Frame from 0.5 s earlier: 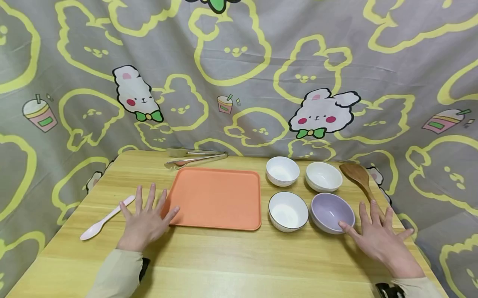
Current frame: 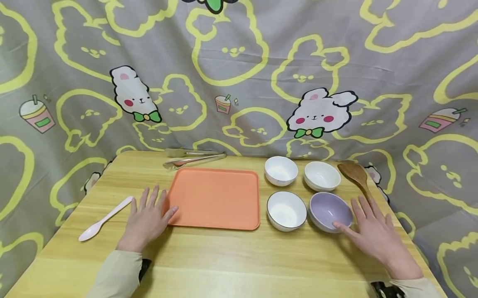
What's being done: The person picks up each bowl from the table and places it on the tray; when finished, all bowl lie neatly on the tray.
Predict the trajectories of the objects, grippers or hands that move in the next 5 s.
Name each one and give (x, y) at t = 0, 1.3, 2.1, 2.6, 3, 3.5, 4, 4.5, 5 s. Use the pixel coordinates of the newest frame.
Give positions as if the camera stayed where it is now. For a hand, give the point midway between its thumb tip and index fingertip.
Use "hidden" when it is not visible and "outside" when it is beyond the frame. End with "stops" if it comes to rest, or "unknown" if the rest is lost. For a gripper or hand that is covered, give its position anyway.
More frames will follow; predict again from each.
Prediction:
purple bowl: (331, 213) (329, 210) (334, 205) (333, 201) (327, 200) (317, 195) (303, 191) (291, 188) (279, 186)
left hand: (169, 201) (160, 209) stops
right hand: (346, 211) (317, 207) (322, 203) (318, 201) (312, 198) (302, 193) (289, 192) (278, 190) (265, 187)

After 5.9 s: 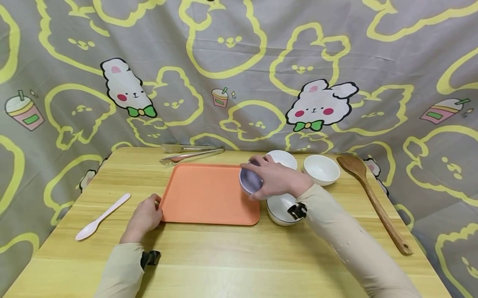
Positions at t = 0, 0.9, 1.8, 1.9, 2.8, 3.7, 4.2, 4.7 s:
purple bowl: (258, 180) (224, 178) (193, 174) (191, 173) (184, 169) stops
right hand: (244, 182) (210, 181) (178, 177) (176, 176) (171, 168) (215, 160) (236, 160) (263, 160)

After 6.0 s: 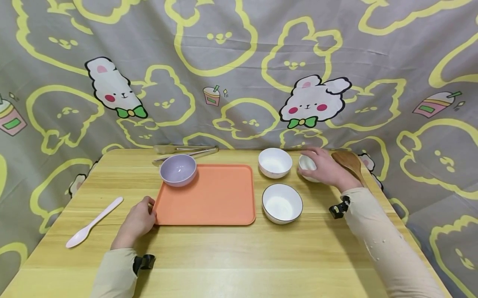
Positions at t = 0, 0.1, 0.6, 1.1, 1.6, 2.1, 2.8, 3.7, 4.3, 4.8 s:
cream-white bowl: (316, 167) (316, 167) (316, 166) (315, 167) (316, 168) (321, 168) (318, 169) (290, 164) (268, 163) (251, 163)
right hand: (301, 162) (302, 162) (303, 163) (304, 163) (305, 164) (309, 164) (305, 166) (277, 163) (255, 163) (239, 164)

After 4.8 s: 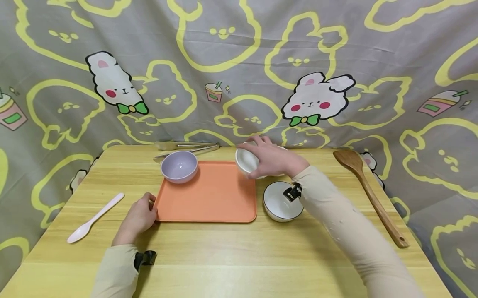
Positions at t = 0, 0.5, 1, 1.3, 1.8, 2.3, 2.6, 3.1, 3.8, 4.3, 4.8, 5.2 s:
cream-white bowl: (253, 161) (242, 164) (240, 165) stops
right hand: (241, 162) (230, 166) (228, 169) (227, 169) (225, 166) (234, 159) (241, 161) (256, 170) (269, 186) (271, 198) (270, 202) (271, 203)

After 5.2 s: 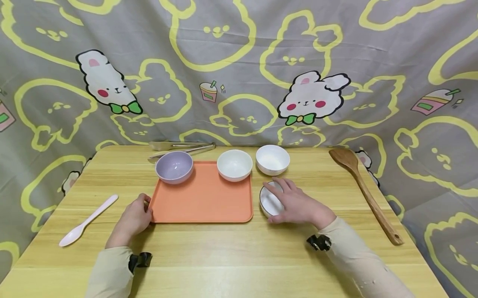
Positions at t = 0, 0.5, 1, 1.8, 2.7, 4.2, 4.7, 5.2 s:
white bowl with dark rim: (279, 201) (281, 202) (276, 202) (251, 201) (213, 200) (169, 201) stops
right hand: (267, 202) (268, 204) (263, 204) (238, 206) (201, 207) (154, 210) (155, 208) (164, 202)

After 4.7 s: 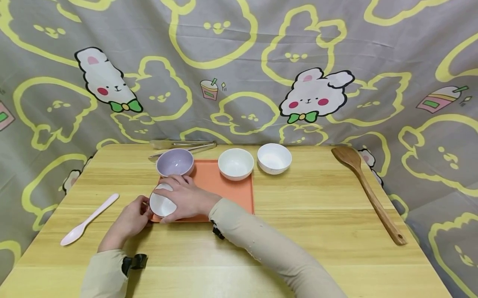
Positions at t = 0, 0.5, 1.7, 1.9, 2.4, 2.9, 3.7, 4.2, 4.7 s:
right hand: (155, 208) (165, 201) (209, 203) (217, 202) (234, 200) (252, 192) (266, 185) (269, 174) (262, 163)

